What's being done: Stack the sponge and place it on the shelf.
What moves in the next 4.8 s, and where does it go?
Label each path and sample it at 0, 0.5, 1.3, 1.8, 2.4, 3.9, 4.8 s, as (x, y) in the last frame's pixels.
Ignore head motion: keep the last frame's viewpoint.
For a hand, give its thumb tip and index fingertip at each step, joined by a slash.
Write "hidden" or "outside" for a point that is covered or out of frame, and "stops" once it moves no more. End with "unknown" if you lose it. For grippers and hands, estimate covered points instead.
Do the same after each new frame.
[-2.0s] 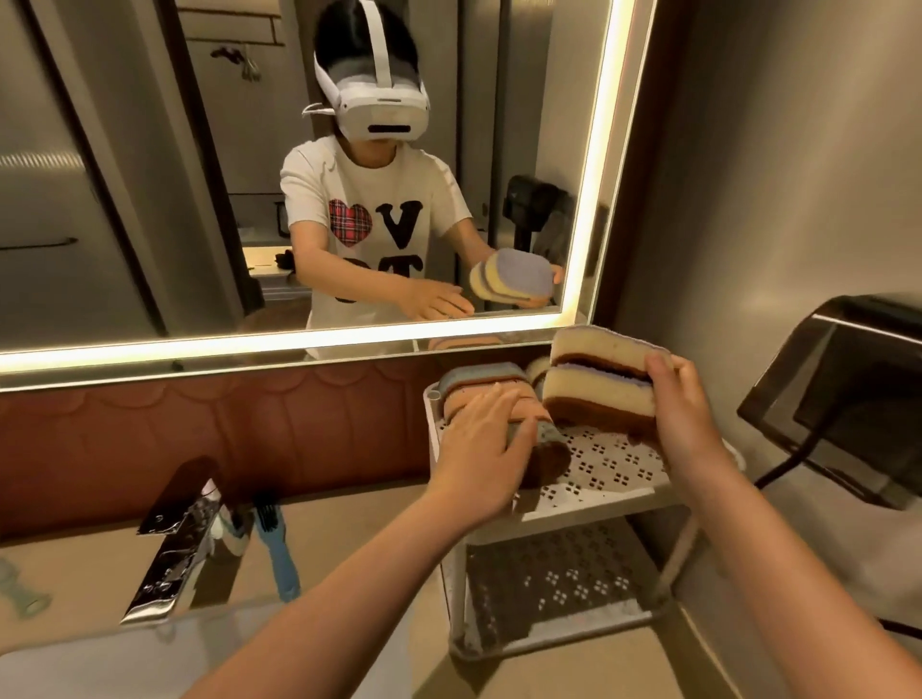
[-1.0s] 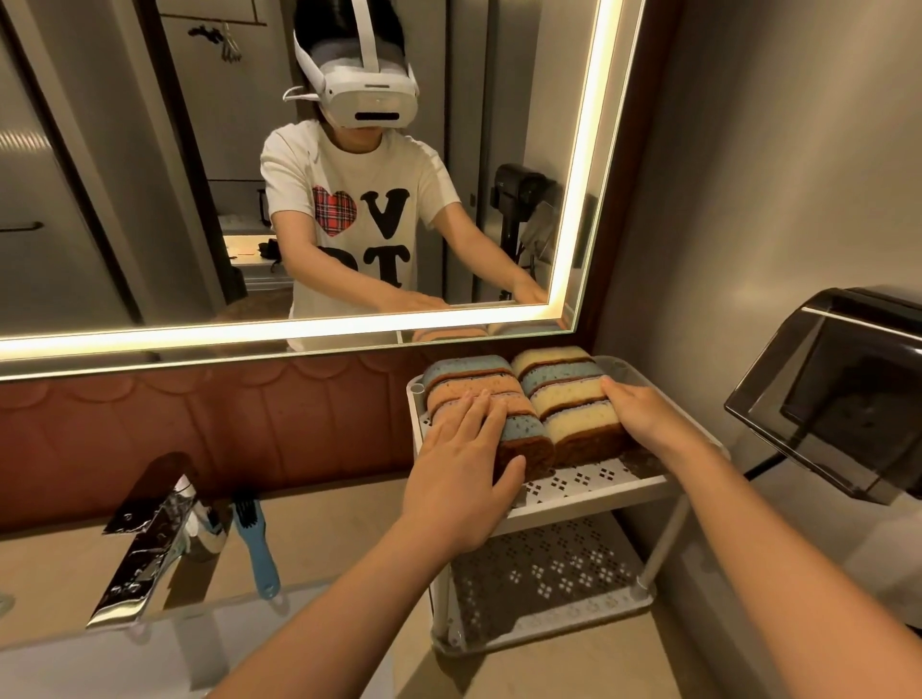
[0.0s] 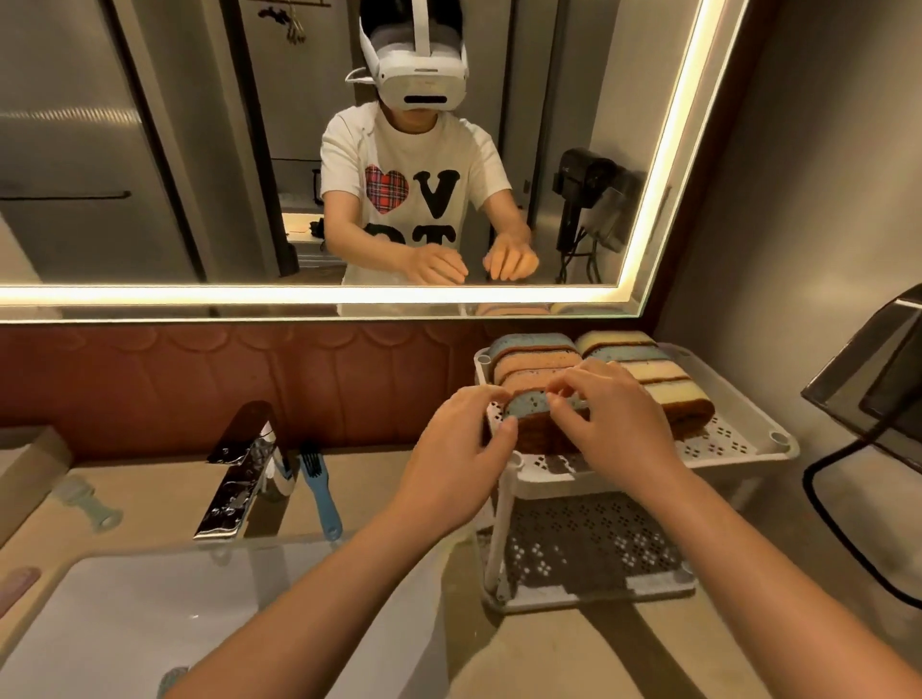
orange sponge with brown pad: hidden outside outside outside outside outside (195, 595)
blue sponge with brown pad: hidden outside outside outside outside outside (210, 556)
left hand: (517, 412)/(521, 392) (188, 567)/(211, 561) outside outside outside outside (173, 542)/(233, 552)
right hand: (548, 386)/(543, 379) (289, 531)/(286, 531) outside outside outside (143, 615)/(94, 648) (323, 495)/(309, 495)

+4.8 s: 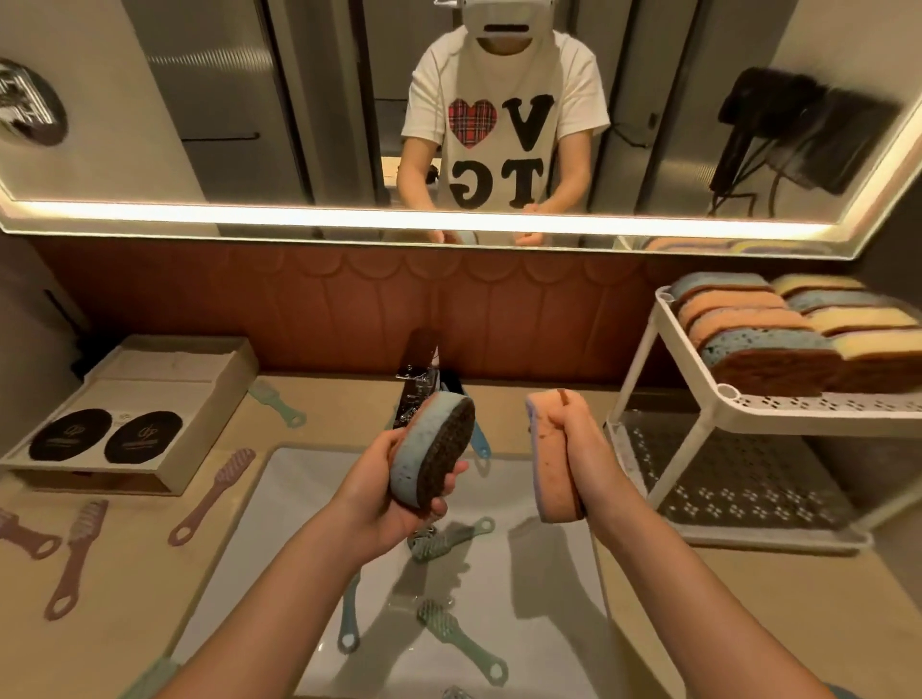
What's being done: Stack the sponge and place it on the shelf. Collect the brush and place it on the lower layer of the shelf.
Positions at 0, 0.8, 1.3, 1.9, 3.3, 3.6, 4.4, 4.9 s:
orange sponge with brown pad: (553, 455) (790, 341) outside (881, 380) (868, 382) (871, 381) (902, 377) (902, 377)
blue sponge with brown pad: (432, 448) (593, 368) (684, 361) (717, 380) (768, 374) (764, 375) (778, 373) (778, 373)
left hand: (416, 431)/(464, 445) (613, 347)/(620, 341) (736, 346)/(733, 312) (783, 364)/(778, 318) (815, 378)/(824, 318) (854, 390)/(824, 330) (686, 389)/(686, 387) (395, 518)/(405, 502)
right hand: (545, 406)/(534, 404) (868, 300)/(842, 289) outside outside outside outside (718, 369)/(720, 372) (465, 544)/(467, 541)

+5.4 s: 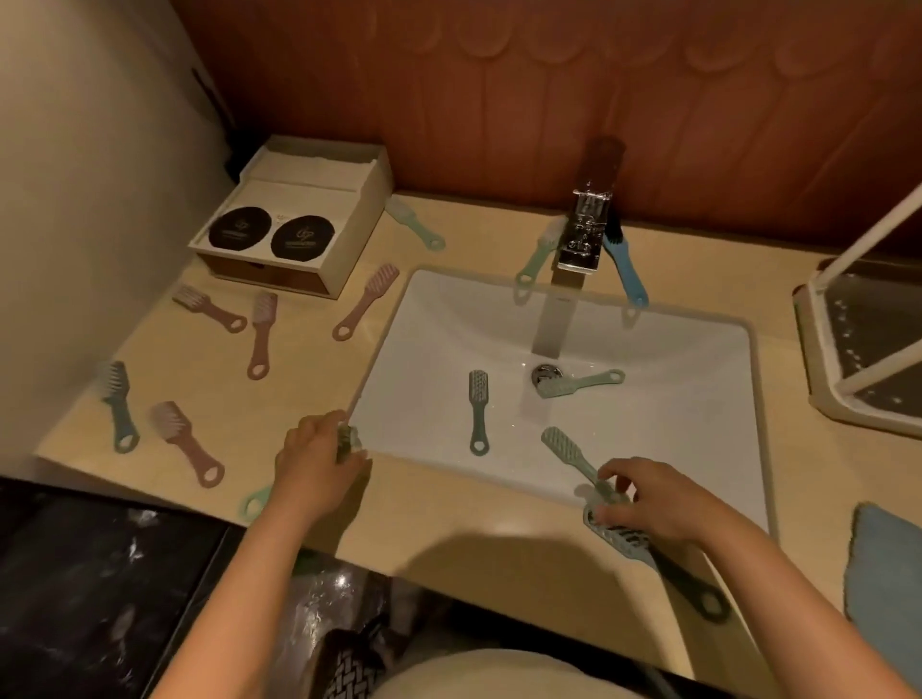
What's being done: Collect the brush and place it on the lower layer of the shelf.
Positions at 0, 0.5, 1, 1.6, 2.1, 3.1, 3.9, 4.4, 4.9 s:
light green brush: (267, 494) (332, 452) (447, 422) (674, 403) (792, 414) (895, 431) outside outside (870, 374)
blue-grey brush: (655, 559) (640, 551) (637, 471) (863, 432) outside (868, 404) (910, 409) stops
left hand: (362, 445)/(343, 408) (351, 449)/(324, 436) (467, 404)/(447, 398) (660, 353)/(660, 360) (739, 331)/(759, 353) (818, 398)/(819, 395) (904, 426)/(894, 422) outside outside
right hand: (588, 509)/(591, 474) (579, 507)/(596, 503) (623, 428)/(621, 416) (894, 383)/(872, 357) outside (882, 394)/(858, 401) outside/(914, 427) outside (886, 370)/(872, 367)

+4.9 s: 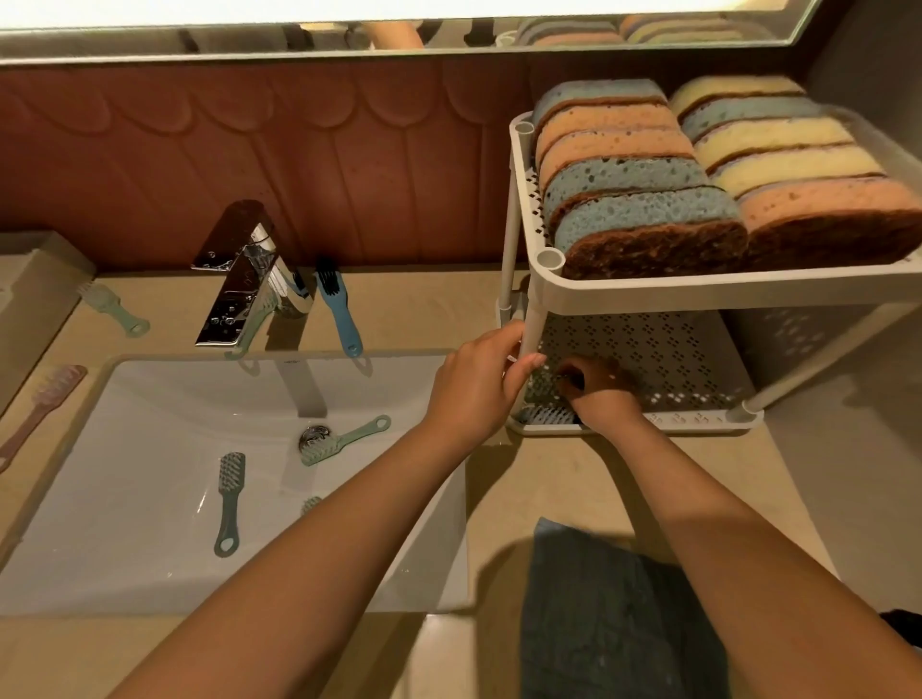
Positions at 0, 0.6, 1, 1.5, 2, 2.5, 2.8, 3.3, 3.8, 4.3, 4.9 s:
dark teal brush: (229, 502) (229, 502) (229, 502) (227, 491) (238, 493) (247, 506) (256, 510) (240, 514) (245, 503) (328, 485) (432, 449)
light green brush: (311, 504) (311, 504) (311, 504) (302, 520) (292, 510) (270, 495) (263, 490) (234, 488) (282, 490) (458, 436) (577, 363)
left hand: (542, 347)/(542, 328) (530, 363)/(532, 341) (371, 485)/(378, 492) (227, 518)/(217, 534) (214, 522)/(220, 527) (223, 474)/(198, 479) (239, 468)/(217, 467) (224, 477)/(213, 485) (238, 475)/(228, 457) (330, 455)/(327, 433) (437, 406)/(435, 394)
right hand: (558, 377)/(553, 375) (552, 400)/(544, 396) (432, 478)/(422, 485) (319, 526)/(336, 502) (316, 516)/(325, 490) (297, 493)/(310, 474) (294, 497)/(311, 471) (278, 492)/(289, 466) (331, 484)/(345, 462) (487, 436)/(499, 401) (583, 372)/(577, 351)

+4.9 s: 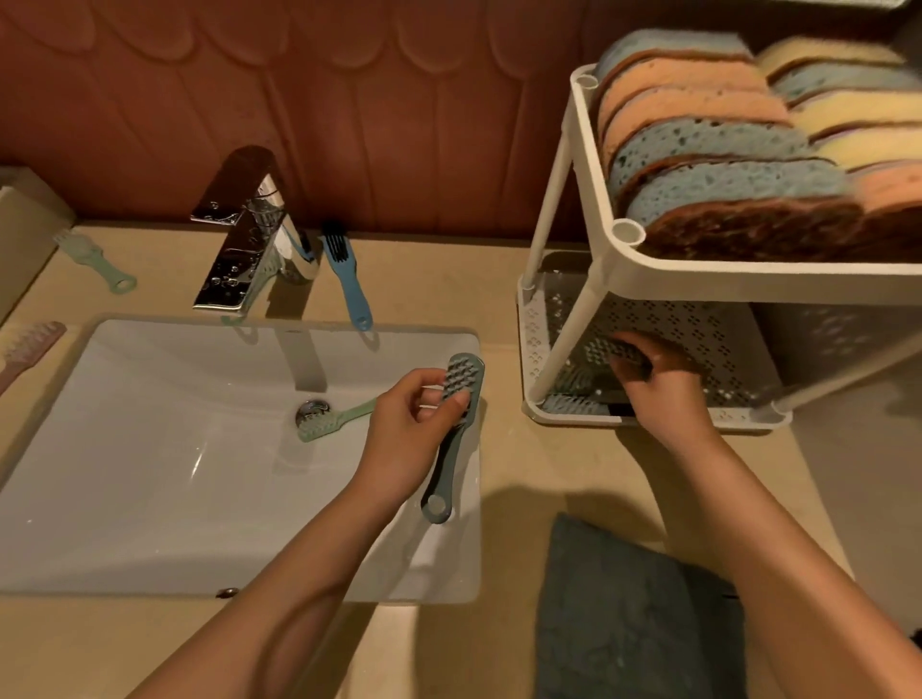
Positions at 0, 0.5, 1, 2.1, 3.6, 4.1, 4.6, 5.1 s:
dark teal brush: (451, 435) (462, 450) (469, 451) (596, 419) (600, 338) stops
light green brush: (617, 353) (577, 347) (568, 355) (593, 357) stops
light green brush: (340, 419) (340, 419) (340, 419) (340, 419) (340, 419) (340, 419) (340, 419) (340, 440)
left hand: (462, 391)/(460, 377) (469, 398)/(466, 389) (478, 400)/(472, 389) (554, 364)/(536, 334) (564, 362)/(562, 346) (380, 439)/(382, 437) (227, 459)/(241, 460) (219, 468)/(228, 469)
right hand: (613, 362)/(607, 339) (566, 353)/(562, 341) (577, 353)/(562, 340) (595, 414)/(593, 391) (595, 370)/(591, 361) (444, 459)/(440, 453) (349, 438)/(355, 424) (361, 441)/(359, 431)

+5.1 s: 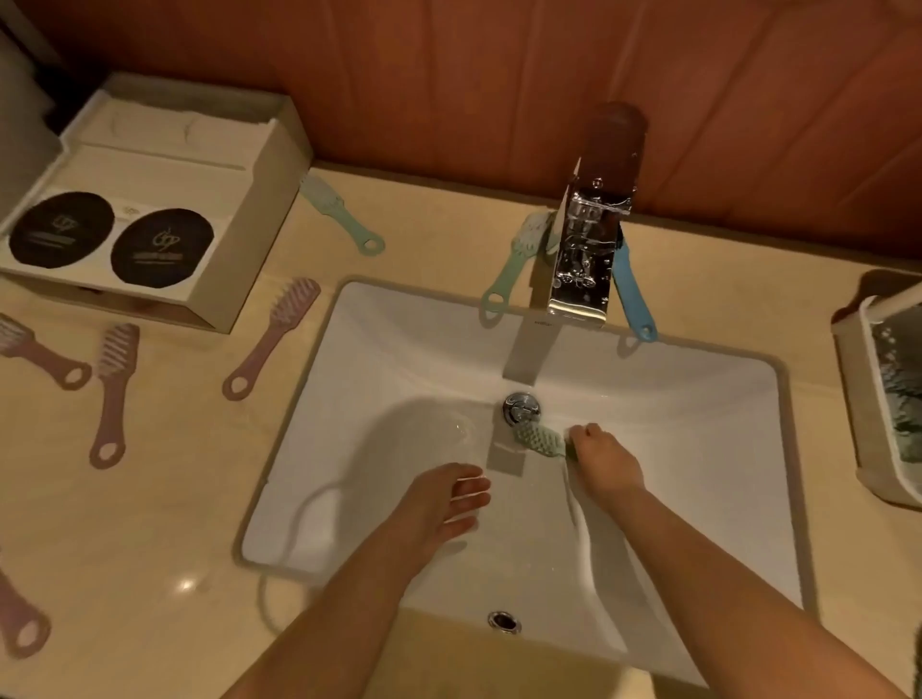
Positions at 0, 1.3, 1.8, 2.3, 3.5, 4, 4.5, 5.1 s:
light green brush: (555, 444) (396, 407) (406, 417) (486, 459) (788, 498) (785, 505) (787, 504) (918, 542)
light green brush: (514, 265) (514, 262) (482, 391) (588, 481) outside (915, 335) (900, 339) outside
left hand: (475, 471)/(486, 474) (393, 380)/(412, 387) (421, 380)/(423, 380) (519, 429)/(512, 431) (784, 450)/(815, 468) (777, 453)/(807, 468) (783, 456)/(807, 471) (905, 513)/(891, 497)
right hand: (584, 452)/(575, 437) (491, 298)/(478, 314) (514, 453)/(512, 486) (660, 500)/(655, 532) outside outside (908, 361)/(907, 338) outside

